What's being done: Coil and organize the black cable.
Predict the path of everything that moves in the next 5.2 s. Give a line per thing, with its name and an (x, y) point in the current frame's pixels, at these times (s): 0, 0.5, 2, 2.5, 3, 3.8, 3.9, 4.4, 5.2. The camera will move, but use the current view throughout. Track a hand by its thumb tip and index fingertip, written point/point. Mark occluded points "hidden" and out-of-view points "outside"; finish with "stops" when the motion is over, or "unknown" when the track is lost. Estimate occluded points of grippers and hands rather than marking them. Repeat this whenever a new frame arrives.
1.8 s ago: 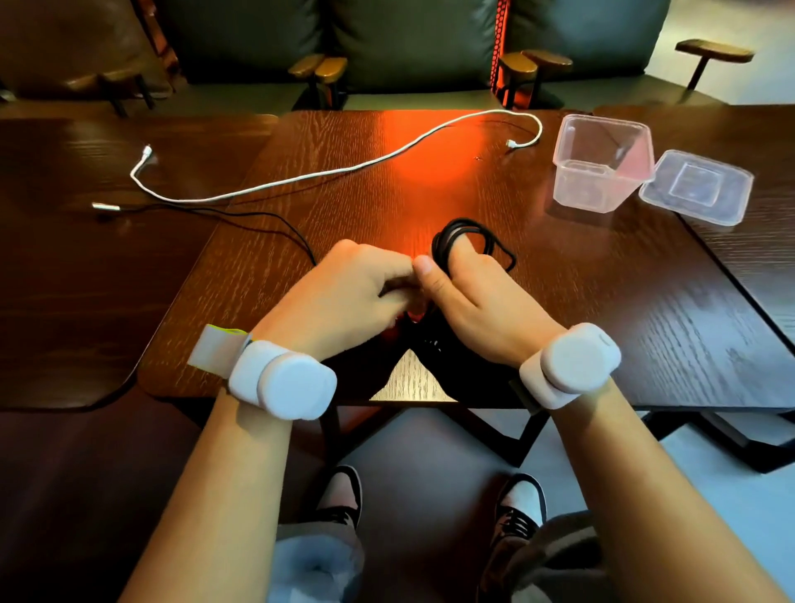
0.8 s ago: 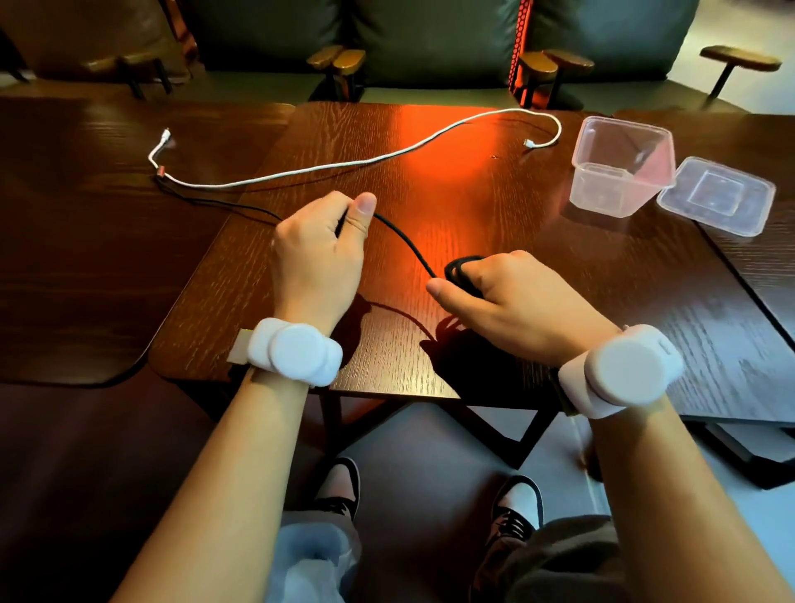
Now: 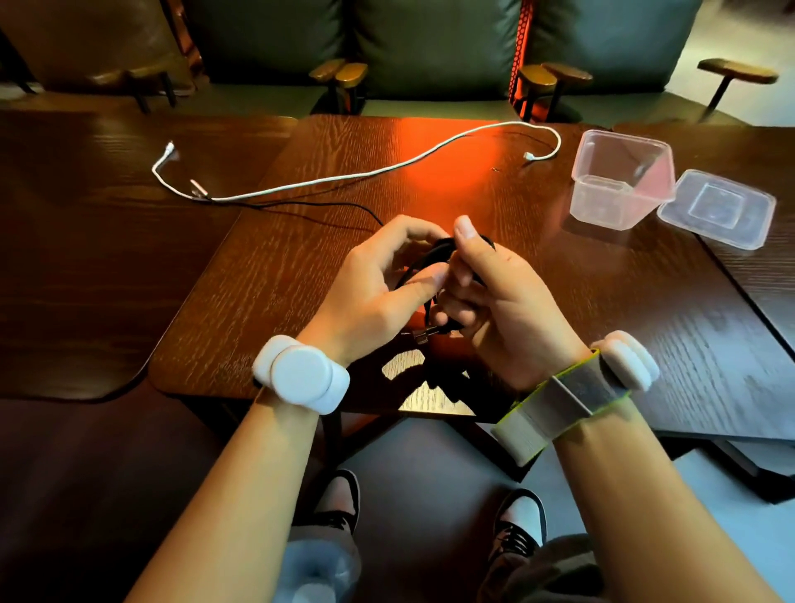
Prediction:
black cable: (437, 259) (422, 268) (431, 262) (427, 280) (459, 236) (501, 251) (510, 248) (492, 245) (465, 275)
left hand: (438, 268)/(443, 246) (444, 287)/(427, 265) (414, 216)/(415, 247) (414, 220)/(413, 234) (437, 223)/(446, 268) (455, 262)/(443, 298) (465, 271)/(449, 300) (456, 277)/(437, 278) (458, 247)/(435, 255)
right hand: (451, 225)/(463, 278) (439, 232)/(433, 282) (441, 234)/(437, 289) (420, 259)/(418, 314) (468, 226)/(452, 271) (566, 192)/(523, 184) (568, 192)/(512, 167) (457, 245)/(432, 262) (471, 219)/(465, 301)

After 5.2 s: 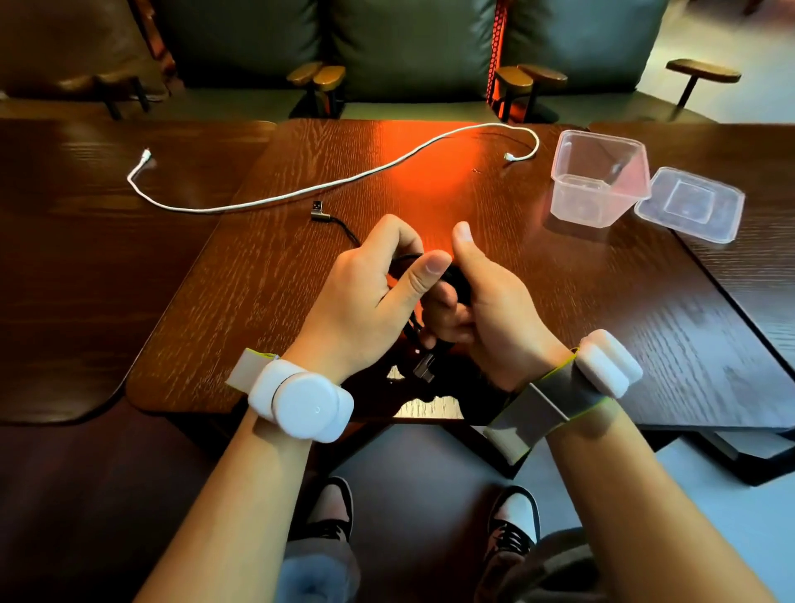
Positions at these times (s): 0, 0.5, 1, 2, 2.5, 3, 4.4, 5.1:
black cable: (450, 279) (438, 281) (419, 262) (422, 286) (425, 261) (448, 249) (519, 210) (437, 299)
left hand: (442, 251)/(419, 258) (435, 229)/(417, 252) (413, 223)/(404, 249) (405, 250)/(423, 258) (404, 224)/(416, 263) (421, 219)/(428, 269) (457, 300)/(436, 301) (431, 251)/(419, 263)
right hand: (454, 222)/(451, 305) (457, 223)/(433, 279) (438, 231)/(415, 277) (410, 258)/(444, 319) (423, 242)/(460, 293) (434, 248)/(475, 289) (488, 213)/(467, 225) (454, 224)/(440, 320)

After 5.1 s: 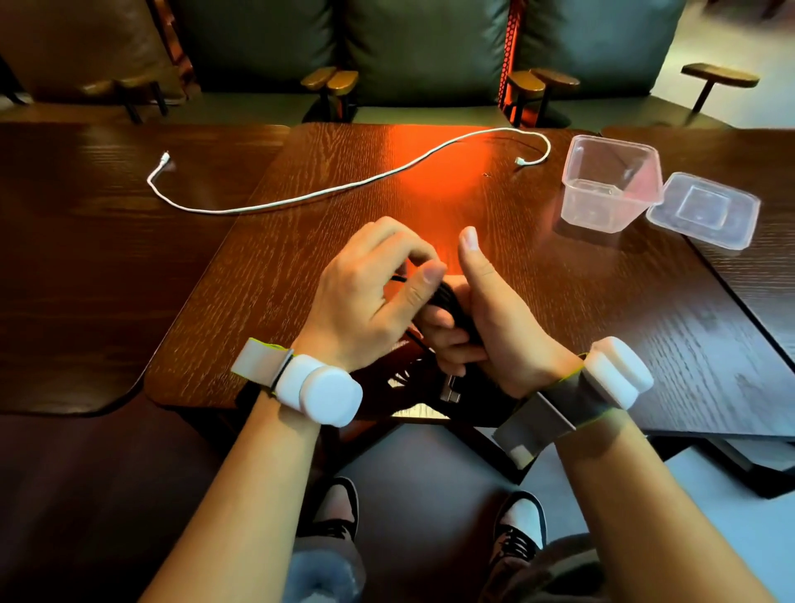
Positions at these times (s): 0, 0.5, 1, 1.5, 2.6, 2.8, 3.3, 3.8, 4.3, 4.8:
black cable: (447, 301) (464, 261) (461, 252) (442, 264) (435, 280) (423, 275) (407, 277) (442, 289) (439, 290) (449, 253)
left hand: (442, 253)/(429, 265) (436, 235)/(423, 280) (449, 236)/(449, 263) (420, 227)/(455, 298) (425, 234)/(432, 249) (395, 229)/(404, 241) (361, 228)/(399, 258) (412, 239)/(433, 241) (387, 221)/(403, 243) (458, 254)/(444, 205)
right hand: (465, 227)/(449, 322) (491, 209)/(477, 288) (482, 216)/(446, 277) (455, 232)/(464, 281) (449, 233)/(445, 256) (429, 249)/(423, 253) (426, 257)/(413, 255) (454, 231)/(440, 278) (460, 230)/(478, 267) (474, 223)/(461, 256)

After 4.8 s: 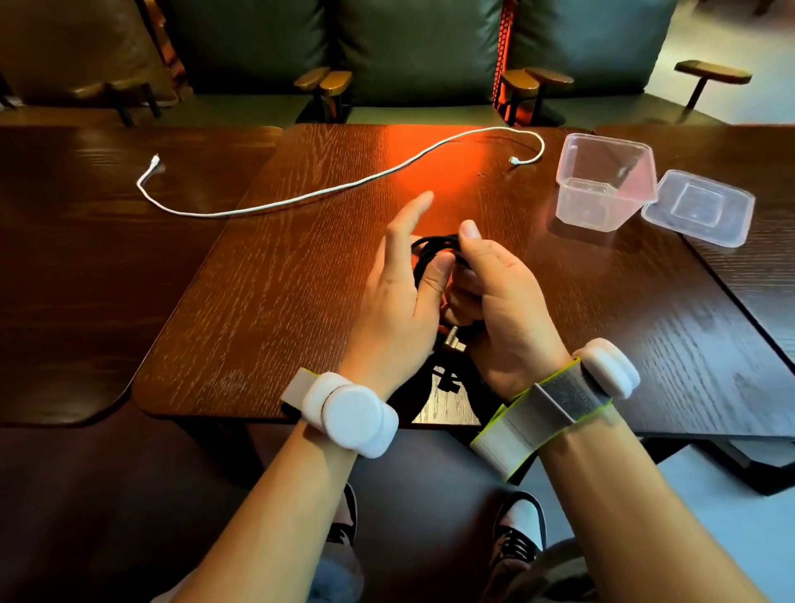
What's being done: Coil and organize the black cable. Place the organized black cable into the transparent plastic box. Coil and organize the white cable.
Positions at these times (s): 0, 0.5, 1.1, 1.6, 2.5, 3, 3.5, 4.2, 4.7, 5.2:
black cable: (441, 255) (449, 294) (457, 247) (465, 98) (599, 146) (605, 183) (600, 179) (610, 215) (622, 120) (505, 83)
transparent plastic box: (604, 182) (604, 182) (604, 182) (604, 182) (604, 182) (604, 182) (604, 182) (604, 182) (604, 182) (609, 123)
left hand: (450, 256)/(436, 206) (425, 247)/(434, 232) (429, 214)/(440, 234) (439, 47)/(449, 82) (576, 109)/(564, 135) (577, 159)/(568, 163) (575, 147)/(569, 147) (582, 162)/(568, 169) (620, 57)/(615, 60) outside
right hand: (466, 224)/(453, 258) (446, 234)/(442, 257) (472, 218)/(474, 230) (485, 86)/(477, 95) (617, 107)/(608, 133) (613, 150)/(616, 164) (614, 123)/(628, 127) (598, 168)/(608, 166) outside outside

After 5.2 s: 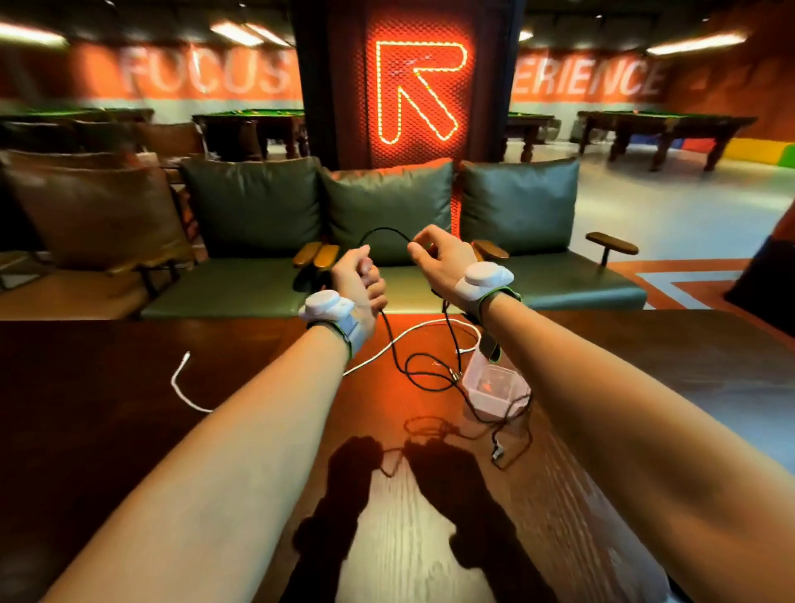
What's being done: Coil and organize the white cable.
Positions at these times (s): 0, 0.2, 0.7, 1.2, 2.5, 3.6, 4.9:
black cable: (432, 361) (428, 404) (354, 418) (371, 417) (387, 435) (390, 449) (382, 438)
transparent plastic box: (496, 383) (464, 382) (481, 372) stops
left hand: (365, 249)/(364, 270) (307, 271)/(304, 304) (322, 417)/(300, 419) (338, 375)/(327, 380) (344, 386)/(350, 377) (380, 366)/(376, 355) (394, 401)/(392, 411)
right hand: (410, 244)/(416, 253) (377, 321)/(397, 326) (366, 429)/(381, 431) (374, 416)/(381, 418) (383, 389)/(402, 413) (359, 361)/(372, 377) (406, 346)/(402, 371)

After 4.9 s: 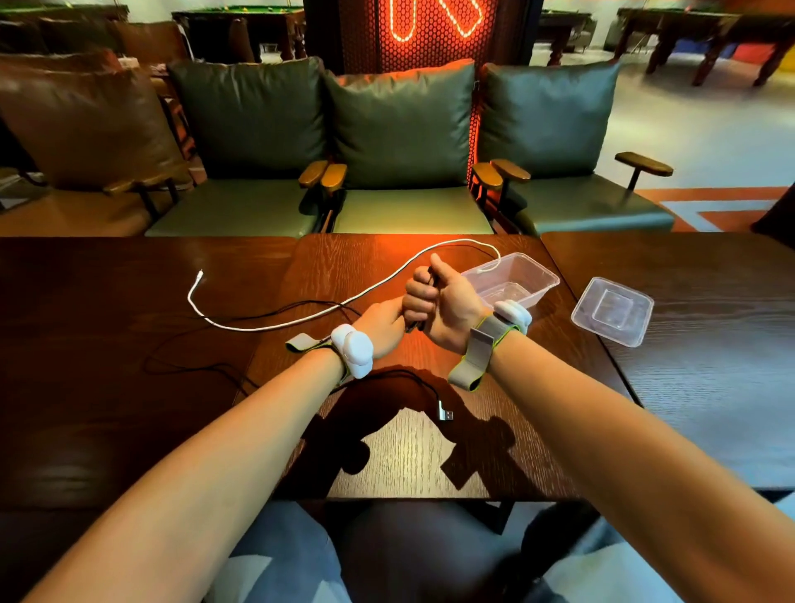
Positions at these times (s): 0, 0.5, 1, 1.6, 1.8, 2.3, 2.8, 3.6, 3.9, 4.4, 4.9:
black cable: (404, 348) (428, 319) (422, 328) (397, 358) (406, 355) (425, 331) (411, 340) (433, 336) (419, 327) (422, 305) (442, 345)
left hand: (415, 314)/(413, 324) (431, 332)/(414, 341) (418, 313)/(405, 308) (413, 277)/(428, 303) (410, 273)/(434, 305) (406, 274)/(418, 312) (407, 277)/(424, 305) (418, 310)/(407, 315) (416, 280)/(425, 306) (406, 293)/(414, 322) (423, 324)/(403, 319)
right hand: (430, 256)/(427, 281) (450, 272)/(424, 277) (410, 274)/(414, 327) (417, 272)/(438, 308) (415, 271)/(437, 304) (410, 276)/(425, 312) (417, 286)/(430, 303) (416, 292)/(421, 333) (426, 278)/(435, 303) (439, 270)/(442, 280) (425, 294)/(433, 335)

